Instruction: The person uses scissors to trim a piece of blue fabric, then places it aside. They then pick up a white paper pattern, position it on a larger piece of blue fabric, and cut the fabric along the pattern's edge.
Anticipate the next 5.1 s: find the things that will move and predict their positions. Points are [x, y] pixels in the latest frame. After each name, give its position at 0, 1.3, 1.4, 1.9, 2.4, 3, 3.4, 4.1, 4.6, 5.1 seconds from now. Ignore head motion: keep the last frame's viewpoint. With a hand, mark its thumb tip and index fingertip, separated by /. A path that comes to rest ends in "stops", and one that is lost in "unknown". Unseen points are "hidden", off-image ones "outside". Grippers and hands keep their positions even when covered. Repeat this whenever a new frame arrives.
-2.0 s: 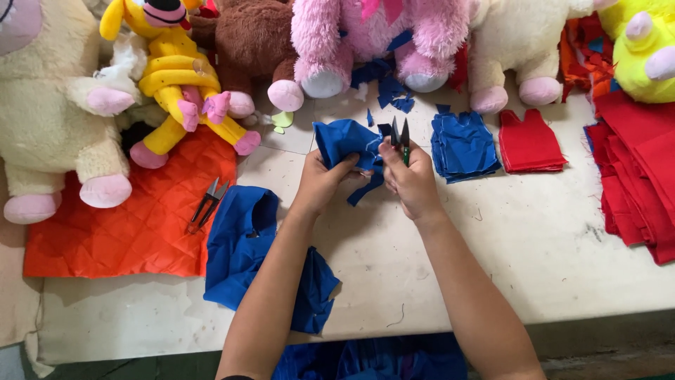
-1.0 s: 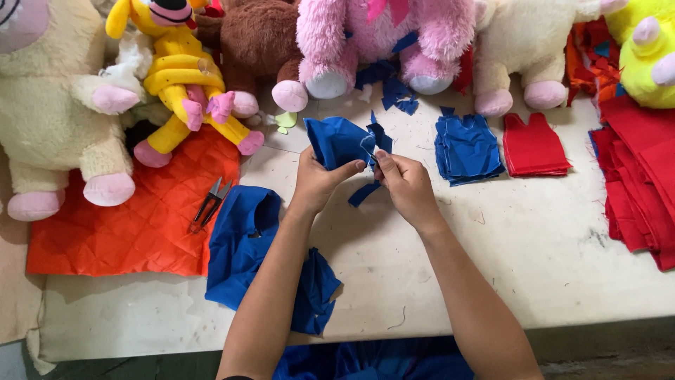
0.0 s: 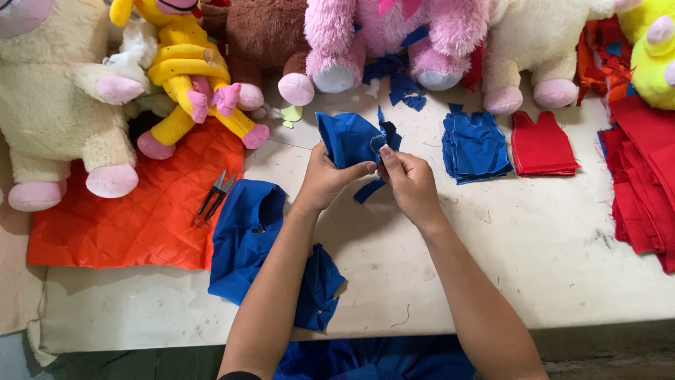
small blue fabric piece: [351, 138] [350, 139] [351, 140] [353, 138] [358, 173] [363, 167] [366, 168] [366, 171] [365, 163] [364, 159]
left hand: [377, 168]/[364, 139] [376, 165]/[361, 133] [377, 167]/[363, 134] [365, 156]/[355, 134] [347, 156]/[361, 138] [377, 174]/[373, 134] [379, 175]/[376, 135] [380, 180]/[381, 150] [377, 174]/[376, 142] [380, 168]/[377, 134]
right hand: [383, 145]/[376, 179] [383, 147]/[374, 179] [383, 147]/[372, 176] [385, 146]/[380, 181] [388, 162]/[394, 193] [389, 156]/[396, 190] [390, 157]/[395, 189] [386, 158]/[398, 191] [388, 153]/[397, 188] [388, 151]/[385, 184]

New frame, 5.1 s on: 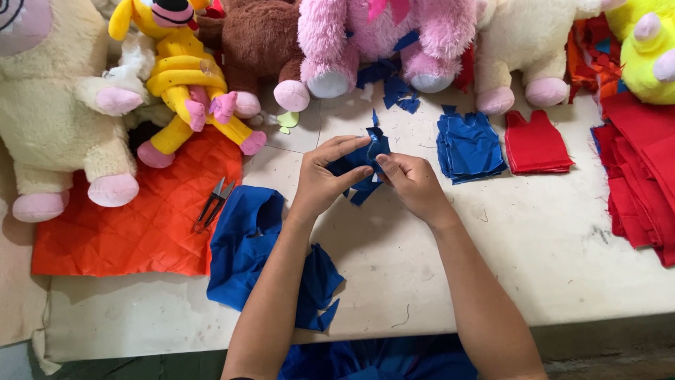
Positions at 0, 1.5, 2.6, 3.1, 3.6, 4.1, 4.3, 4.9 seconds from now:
left hand: [374, 170]/[370, 136] [372, 181]/[371, 140] [373, 167]/[362, 128] [374, 175]/[366, 134] [376, 168]/[365, 129] [379, 159]/[365, 126] [375, 156]/[363, 127] [382, 162]/[363, 123]
right hand: [381, 152]/[380, 186] [380, 160]/[389, 190] [378, 151]/[370, 174] [383, 152]/[378, 181] [379, 152]/[373, 178] [387, 148]/[373, 170] [388, 147]/[375, 169] [387, 150]/[373, 163]

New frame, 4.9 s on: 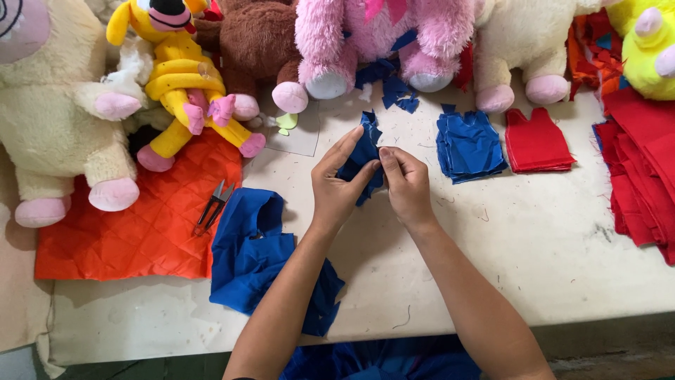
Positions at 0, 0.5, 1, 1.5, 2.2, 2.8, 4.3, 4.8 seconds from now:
green and red thread snips: [383, 159] [384, 158] [388, 156] [390, 155] [386, 154] [383, 156] [385, 151] [420, 142]
small blue fabric piece: [362, 158] [364, 159] [367, 159] [368, 160] [363, 166] [355, 172] [356, 180] [345, 200]
blue fabric offcut strip: hidden hidden hidden hidden [376, 123] [372, 125] [369, 127] [369, 163]
left hand: [380, 163]/[360, 124] [384, 166]/[364, 125] [389, 170]/[367, 126] [390, 173]/[371, 128] [384, 179]/[371, 127] [376, 183]/[364, 125] [372, 193]/[364, 128] [363, 201]/[368, 165]
right hand: [386, 151]/[372, 163] [386, 150]/[370, 167] [390, 147]/[377, 167] [394, 145]/[380, 166] [391, 143]/[379, 166] [387, 144]/[378, 166] [393, 144]/[390, 171] [398, 142]/[407, 127]

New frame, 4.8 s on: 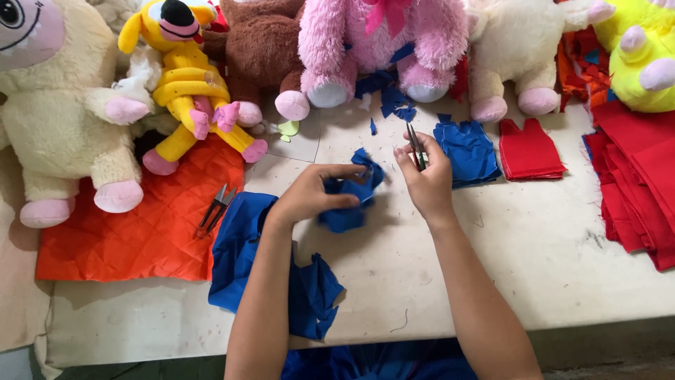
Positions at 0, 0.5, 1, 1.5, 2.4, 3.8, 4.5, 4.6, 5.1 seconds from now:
green and red thread snips: [417, 149] [368, 182] [376, 158] [383, 152] [383, 150] [377, 159] [395, 143] [395, 143] [417, 132]
small blue fabric piece: [345, 204] [310, 174] [341, 170] [357, 191] [353, 159] [363, 145] [364, 160] [363, 166] [388, 159]
blue fabric offcut strip: [368, 169] [358, 180] hidden hidden hidden hidden hidden hidden hidden
left hand: [363, 205]/[368, 171] [309, 142]/[311, 137] [338, 164]/[332, 140] [354, 171]/[355, 169] [349, 158]/[344, 147] [363, 157]/[361, 128] [360, 161]/[359, 151] [354, 160]/[356, 156] [373, 179]/[376, 149]
right hand: [396, 149]/[405, 135] [359, 192]/[361, 183] [341, 171]/[355, 169] [356, 167]/[365, 163] [349, 164]/[363, 152] [360, 161]/[364, 165] [365, 150]/[379, 156] [364, 152]/[374, 157] [401, 136]/[403, 137]

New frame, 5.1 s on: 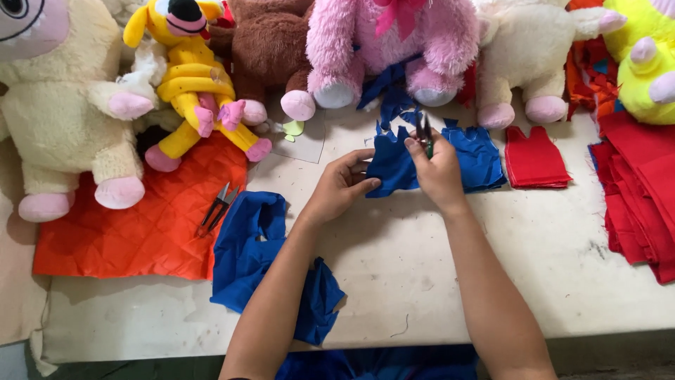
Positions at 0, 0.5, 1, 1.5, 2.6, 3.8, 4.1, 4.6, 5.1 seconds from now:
green and red thread snips: [425, 137] [396, 159] [401, 157] [402, 156] [506, 134] [446, 143] [431, 145] [421, 143] [405, 157]
small blue fabric piece: [394, 164] [370, 184] [374, 182] [376, 182] [473, 156] [461, 144] [486, 157] [472, 160] [472, 160]
left hand: [379, 183]/[382, 153] [362, 159]/[366, 155] [345, 145]/[355, 163] [337, 143]/[347, 154] [353, 151]/[359, 153] [359, 160]/[362, 157] [359, 159]/[364, 155] [358, 159]/[363, 155] [353, 152]/[358, 153]
right hand: [408, 141]/[410, 142] [374, 164]/[373, 167] [376, 161]/[374, 162] [378, 159]/[375, 161] [486, 146]/[491, 145] [443, 140]/[480, 142] [430, 152]/[444, 131] [431, 148]/[437, 122] [394, 151]/[382, 150]

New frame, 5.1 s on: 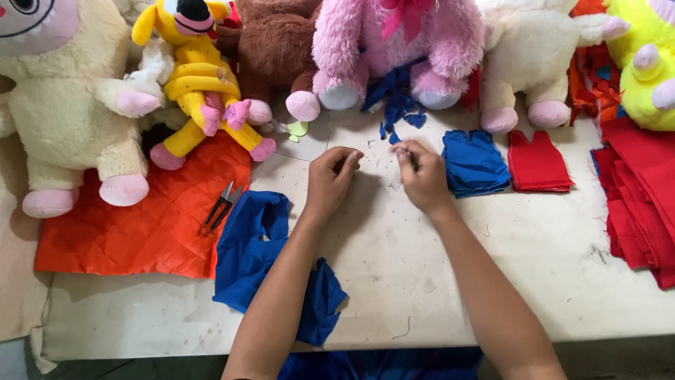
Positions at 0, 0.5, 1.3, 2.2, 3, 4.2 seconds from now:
green and red thread snips: [409, 158] [414, 167] [380, 203] [353, 220] [404, 170] [456, 125]
left hand: [357, 153]/[362, 154] [376, 189]/[384, 191] [290, 136]/[323, 142] [229, 145]/[276, 126] [239, 139]/[285, 126] [438, 243]/[444, 204]
right hand: [398, 152]/[386, 151] [393, 157]/[379, 158] [353, 217]/[345, 208] [332, 240]/[307, 229] [389, 160]/[368, 154] [434, 111]/[413, 102]

